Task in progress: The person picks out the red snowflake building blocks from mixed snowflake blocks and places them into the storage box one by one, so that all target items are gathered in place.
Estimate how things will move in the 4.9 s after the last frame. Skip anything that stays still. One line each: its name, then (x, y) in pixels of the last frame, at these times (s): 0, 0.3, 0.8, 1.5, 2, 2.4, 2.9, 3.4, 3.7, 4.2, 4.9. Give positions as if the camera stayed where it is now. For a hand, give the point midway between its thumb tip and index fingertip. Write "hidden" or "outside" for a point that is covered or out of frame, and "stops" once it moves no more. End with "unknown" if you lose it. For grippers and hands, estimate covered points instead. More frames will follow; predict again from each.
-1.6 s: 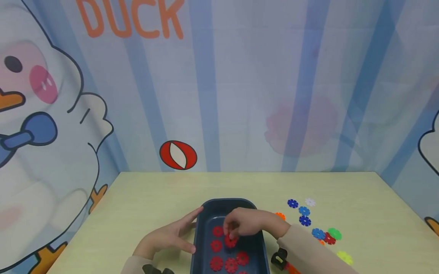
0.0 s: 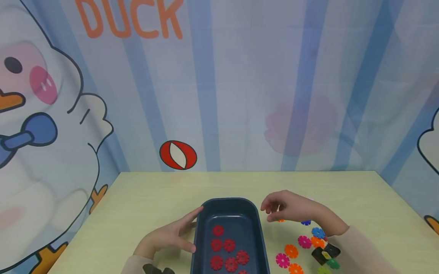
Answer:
red snowflake block: (330, 237) (330, 237) (330, 237) (328, 237) (329, 236) (331, 234) (330, 230) (313, 217) (299, 215) (267, 215) (241, 221)
light green snowflake block: (335, 233) (335, 233) (335, 233) (335, 233) (337, 232) (345, 241) stops
right hand: (261, 210) (278, 214) (305, 218) (315, 225) (319, 228) (322, 229) (321, 222) (305, 210) (292, 207) (264, 206) (238, 213)

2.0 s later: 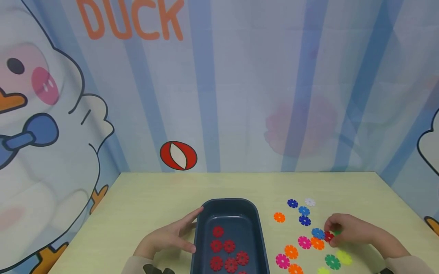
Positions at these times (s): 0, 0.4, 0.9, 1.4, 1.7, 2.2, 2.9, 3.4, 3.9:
red snowflake block: (329, 237) (331, 234) (330, 231) (313, 217) (299, 215) (266, 215) (241, 221) (236, 231) hidden
light green snowflake block: (337, 233) (345, 241) stops
right hand: (319, 229) (322, 229) (321, 222) (305, 210) (291, 208) (263, 207) (238, 214) (233, 220) unknown

